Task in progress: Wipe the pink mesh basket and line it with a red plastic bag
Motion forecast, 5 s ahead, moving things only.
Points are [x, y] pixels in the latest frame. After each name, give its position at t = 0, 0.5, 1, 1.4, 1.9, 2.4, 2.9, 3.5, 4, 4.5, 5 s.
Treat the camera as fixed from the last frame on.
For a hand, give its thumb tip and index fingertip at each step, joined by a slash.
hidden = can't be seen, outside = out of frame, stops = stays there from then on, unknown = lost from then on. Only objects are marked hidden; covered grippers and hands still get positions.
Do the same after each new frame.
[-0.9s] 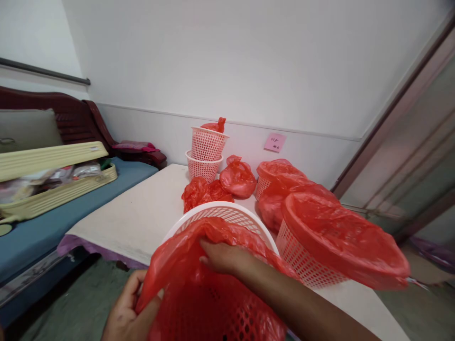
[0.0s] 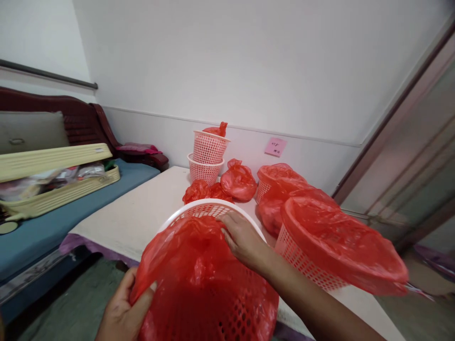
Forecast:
pink mesh basket: [210, 278] [212, 280] [215, 280] [211, 275] [210, 277] [209, 278] [209, 275] [207, 272] [204, 272] [190, 274] [184, 266]
red plastic bag: [206, 282] [211, 278] [215, 277] [211, 272] [212, 276] [212, 276] [209, 268] [207, 268] [204, 268] [190, 270] [184, 264]
right hand: [225, 228]/[219, 226] [234, 213]/[231, 217] [233, 202]/[237, 212] [232, 197]/[238, 208] [230, 198]/[236, 208] [228, 198]/[235, 209] [227, 198]/[233, 209] [226, 197]/[233, 207] [226, 195]/[228, 200] [223, 201]/[223, 204] [231, 208]/[236, 213]

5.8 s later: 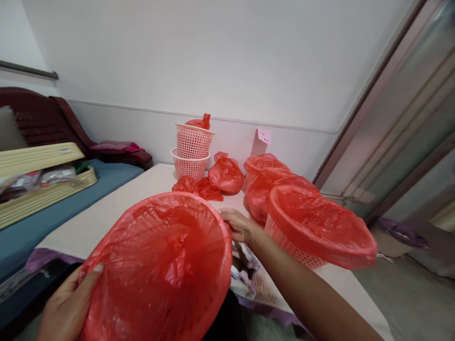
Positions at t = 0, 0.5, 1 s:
pink mesh basket: [160, 269] [165, 265] [167, 260]
red plastic bag: [160, 267] [165, 264] [167, 259]
right hand: [213, 218]/[217, 218] [223, 220]/[222, 219] [232, 219]/[232, 223]

